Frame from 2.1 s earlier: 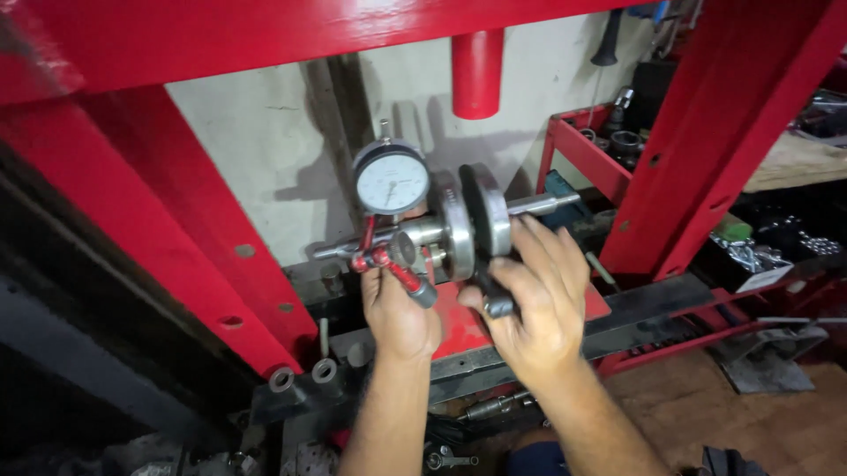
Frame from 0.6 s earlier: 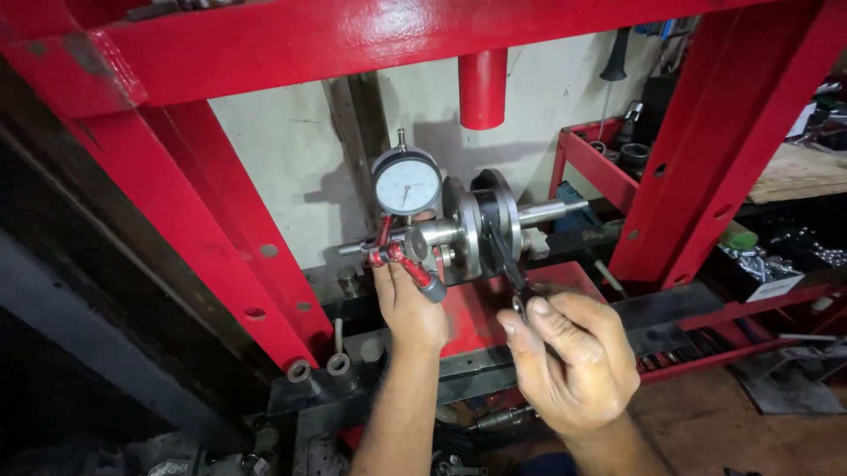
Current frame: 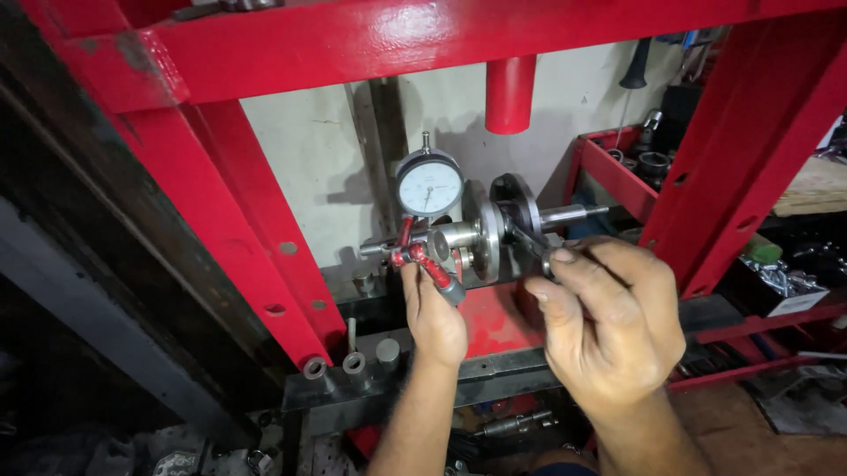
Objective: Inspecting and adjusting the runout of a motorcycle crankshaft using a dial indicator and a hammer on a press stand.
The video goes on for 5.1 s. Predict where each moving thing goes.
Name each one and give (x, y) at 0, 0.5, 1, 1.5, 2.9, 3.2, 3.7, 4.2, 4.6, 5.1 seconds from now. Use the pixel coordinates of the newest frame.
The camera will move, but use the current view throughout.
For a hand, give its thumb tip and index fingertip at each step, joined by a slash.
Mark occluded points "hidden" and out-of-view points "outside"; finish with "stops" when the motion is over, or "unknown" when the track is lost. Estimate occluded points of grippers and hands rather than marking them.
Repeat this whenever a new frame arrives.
left hand: (425, 270)/(426, 238) (424, 272)/(429, 238) (428, 300)/(430, 243) (436, 291)/(433, 234) stops
right hand: (532, 273)/(566, 262) (502, 260)/(521, 239) (528, 301)/(557, 292) (507, 286)/(530, 274) (541, 318)/(569, 311) (507, 275)/(531, 268) (535, 322)/(559, 315) (510, 273)/(531, 267) (511, 297)/(532, 291) (544, 318)/(573, 312)

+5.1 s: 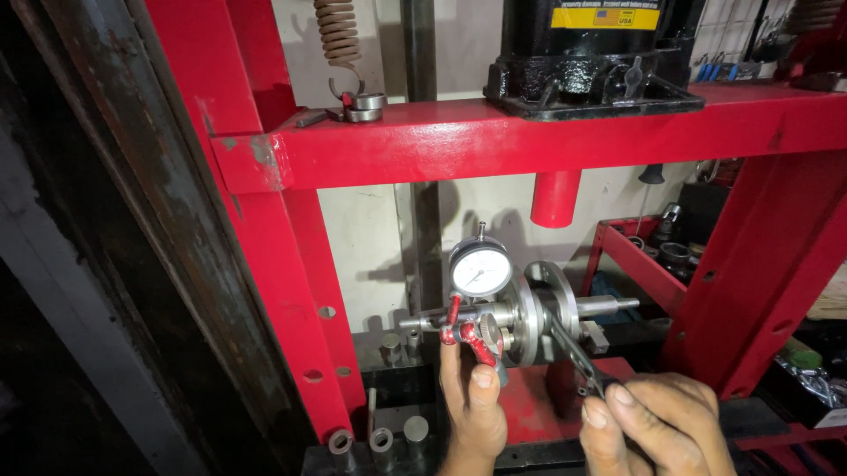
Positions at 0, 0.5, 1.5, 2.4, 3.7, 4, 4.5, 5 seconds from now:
steel crankshaft with connecting rod: (541, 312) (541, 313) (554, 306) (551, 308) (571, 302) (562, 310) (548, 309) (550, 309)
left hand: (487, 368)/(469, 303) (485, 368)/(471, 306) (480, 367)/(478, 312) (489, 364)/(502, 309) (468, 324)/(471, 303) (467, 340)/(469, 309) (489, 373)/(478, 308) (488, 368)/(483, 314)
right hand: (590, 404)/(621, 400) (547, 361)/(568, 358) (539, 380)/(571, 361) (541, 383)/(574, 362) (568, 306)/(582, 315) (551, 361)/(586, 343) (543, 375)/(574, 368) (564, 408)/(595, 404)

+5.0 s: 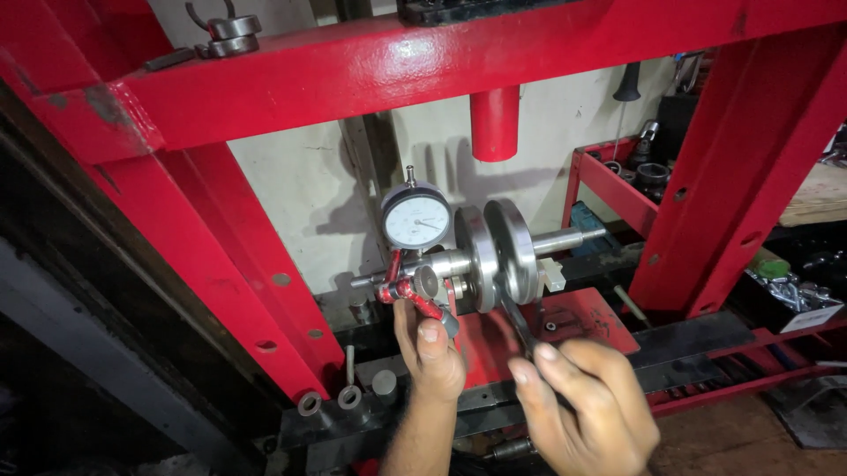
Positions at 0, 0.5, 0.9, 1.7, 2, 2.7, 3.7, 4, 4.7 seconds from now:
steel crankshaft with connecting rod: (496, 255) (495, 255) (493, 254) (497, 254) (496, 259) (517, 260) (506, 258) stops
right hand: (515, 360)/(545, 354) (499, 319)/(529, 314) (499, 336)/(526, 328) (497, 318)/(524, 316) (511, 356)/(537, 349) (510, 339)/(534, 334) (509, 344)/(535, 337) (530, 378)/(561, 374) (506, 347)/(533, 344)

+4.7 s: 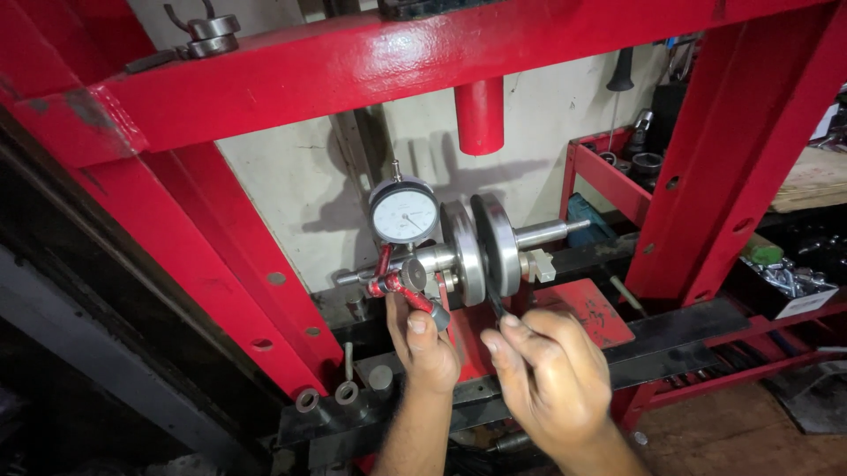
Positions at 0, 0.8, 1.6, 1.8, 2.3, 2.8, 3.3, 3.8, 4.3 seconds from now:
right hand: (487, 334)/(512, 330) (483, 310)/(512, 311) (496, 354)/(523, 350) (504, 366)/(535, 362) (505, 363)/(538, 362) (492, 356)/(536, 316) (482, 353)/(518, 324) (484, 350)/(518, 324) (479, 328)/(511, 301)

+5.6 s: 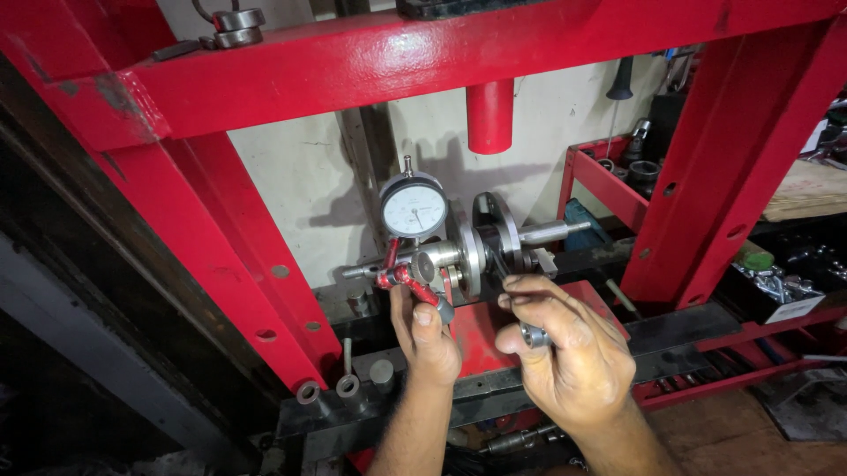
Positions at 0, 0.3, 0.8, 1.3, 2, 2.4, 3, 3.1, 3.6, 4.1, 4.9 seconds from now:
right hand: (487, 334)/(522, 306) (489, 341)/(524, 316) (492, 353)/(522, 329) (486, 348)/(513, 319) (491, 349)/(524, 321) (490, 331)/(521, 301) (488, 328)/(519, 295) (486, 319)/(518, 288) (468, 295)/(493, 255) (465, 301)/(486, 263) (479, 296)/(499, 273)

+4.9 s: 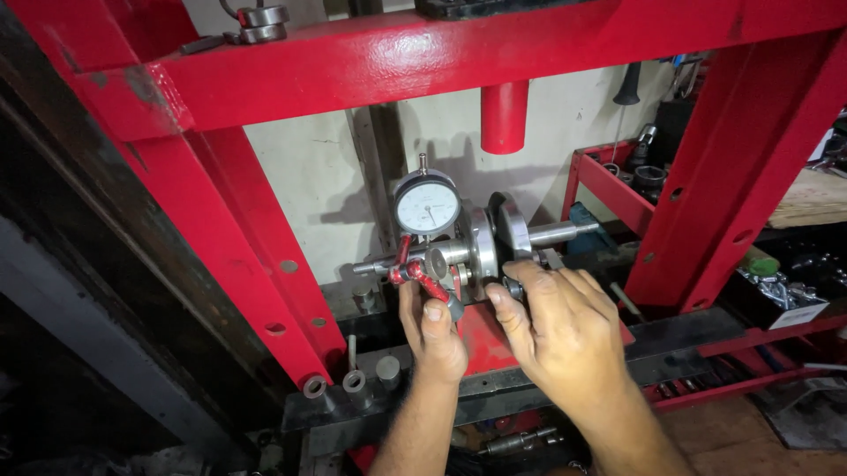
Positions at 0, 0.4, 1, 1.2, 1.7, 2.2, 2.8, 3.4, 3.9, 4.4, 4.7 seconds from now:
right hand: (491, 293)/(512, 270) (498, 320)/(515, 294) (509, 314)/(534, 286) (496, 296)/(522, 268) (489, 302)/(512, 273) (490, 307)/(508, 274) (496, 319)/(510, 285) (491, 303)/(509, 274) (494, 301)/(509, 271) (494, 302)/(512, 270) (494, 301)/(515, 267)

